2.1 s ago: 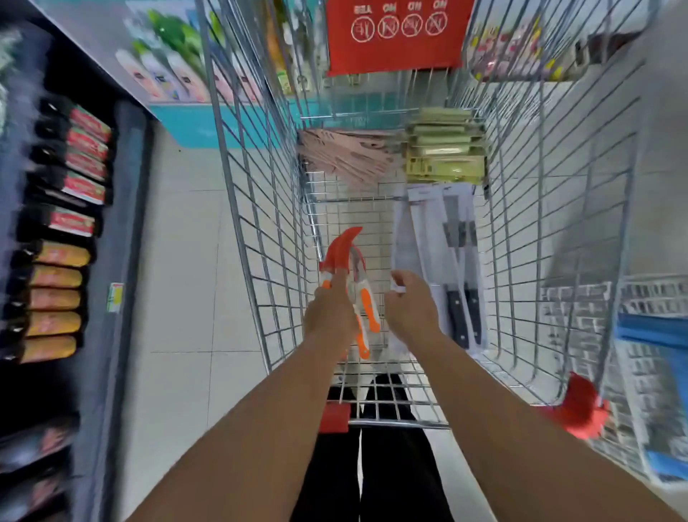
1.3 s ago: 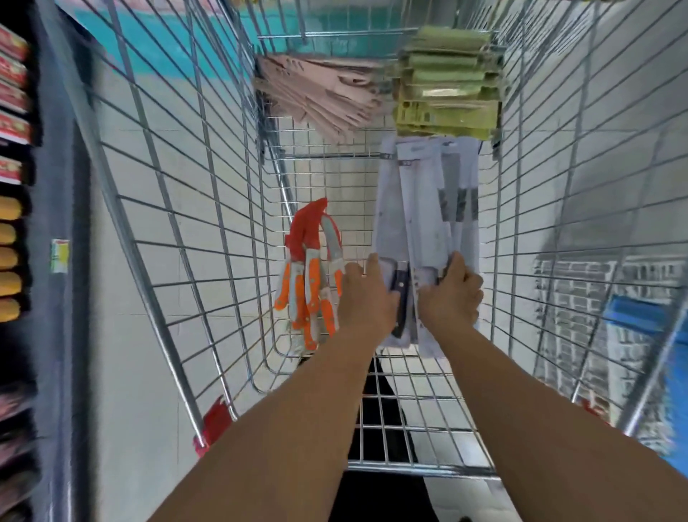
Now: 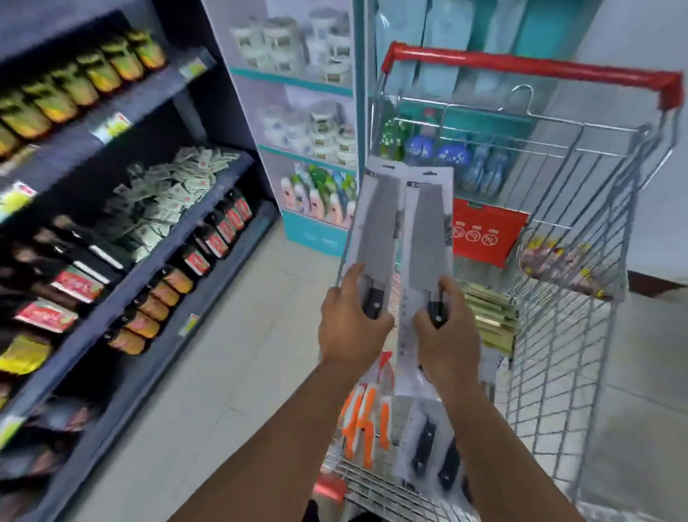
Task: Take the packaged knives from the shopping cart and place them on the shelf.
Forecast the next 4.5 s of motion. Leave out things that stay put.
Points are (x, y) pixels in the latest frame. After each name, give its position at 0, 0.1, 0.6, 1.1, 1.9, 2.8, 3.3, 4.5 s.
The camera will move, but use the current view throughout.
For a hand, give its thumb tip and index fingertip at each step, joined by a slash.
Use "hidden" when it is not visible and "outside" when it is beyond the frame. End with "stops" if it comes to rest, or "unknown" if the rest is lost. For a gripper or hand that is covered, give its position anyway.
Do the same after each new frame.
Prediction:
packaged black-handled knife: (376, 253) (320, 219) outside hidden hidden hidden hidden hidden
packaged black-handled knife: (426, 269) (382, 226) outside hidden hidden hidden hidden hidden
left hand: (386, 305)/(360, 260) (344, 282)/(309, 233) outside unknown
right hand: (422, 306)/(437, 273) (383, 276)/(398, 239) outside unknown

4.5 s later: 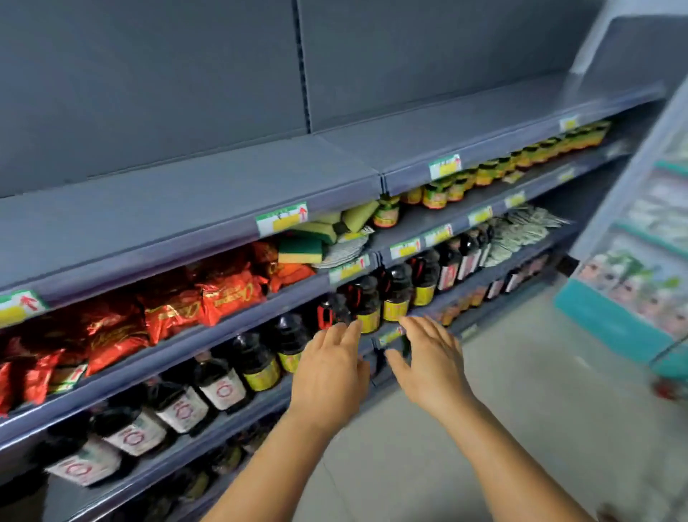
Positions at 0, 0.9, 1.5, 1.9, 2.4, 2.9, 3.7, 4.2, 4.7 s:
left hand: (368, 357)/(361, 314) outside outside outside outside outside outside outside outside
right hand: (387, 342)/(399, 307) outside outside outside outside outside outside outside outside

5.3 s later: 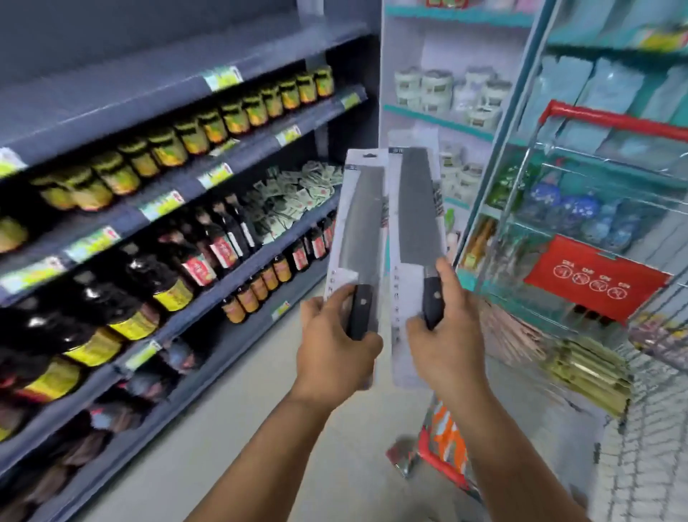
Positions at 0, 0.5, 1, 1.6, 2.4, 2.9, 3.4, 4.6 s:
packaged black-handled knife: (358, 258) outside outside outside outside outside stops
packaged black-handled knife: (416, 253) outside outside outside outside hidden hidden hidden
left hand: (364, 330)/(359, 282) outside outside unknown
right hand: (416, 314)/(438, 254) outside outside outside outside outside outside (448, 489)/(479, 473)

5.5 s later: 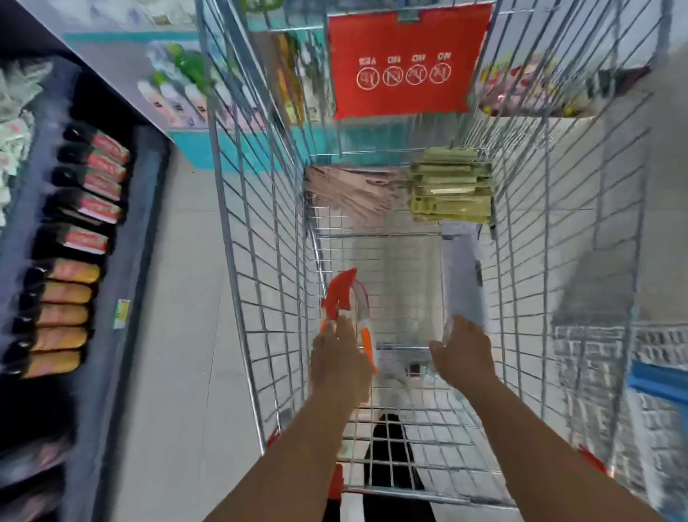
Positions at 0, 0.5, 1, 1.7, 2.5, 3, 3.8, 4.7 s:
packaged black-handled knife: (464, 291) (455, 299) (448, 309) (428, 309) outside hidden hidden hidden
pair of orange curved peelers: (339, 301) (339, 311) (341, 314) (346, 281) outside hidden hidden hidden
left hand: (358, 347)/(340, 309) (352, 341)/(335, 314) (345, 348)/(324, 324) (343, 335)/(323, 313) outside unknown
right hand: (433, 342)/(448, 330) (434, 335)/(457, 314) (430, 352)/(450, 311) (432, 341)/(437, 307) outside unknown

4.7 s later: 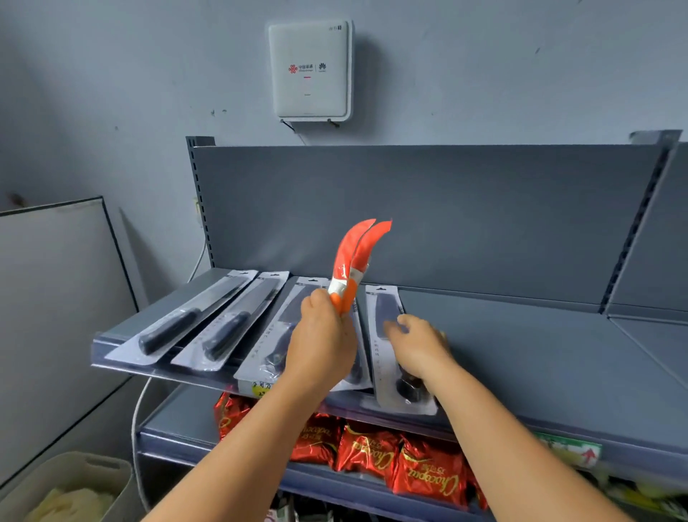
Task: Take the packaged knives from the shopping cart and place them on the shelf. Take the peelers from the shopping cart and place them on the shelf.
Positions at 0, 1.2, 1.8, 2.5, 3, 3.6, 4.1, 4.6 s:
pair of orange curved peelers: (349, 271) (506, 328) (524, 355) stops
left hand: (341, 304)/(334, 308) (501, 348)/(483, 330) (621, 442)/(601, 395) outside unknown
right hand: (387, 320)/(392, 321) (522, 344)/(514, 334) (637, 429)/(647, 379) outside unknown

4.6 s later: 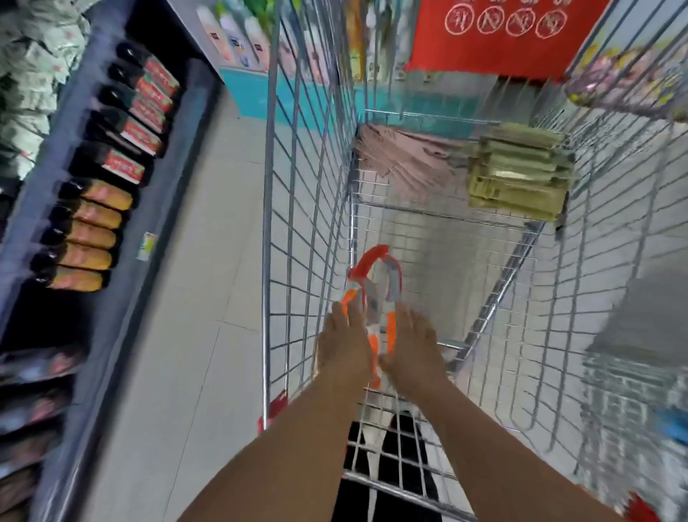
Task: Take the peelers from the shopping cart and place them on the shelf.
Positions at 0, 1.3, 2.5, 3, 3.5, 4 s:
orange curved peelers: (357, 285) (380, 269) outside hidden hidden hidden
orange and silver curved peelers: (391, 301) (412, 290) outside hidden hidden hidden
left hand: (359, 352)/(351, 290) (369, 328)/(359, 274) outside unknown
right hand: (373, 338)/(400, 297) (416, 315)/(427, 270) unknown

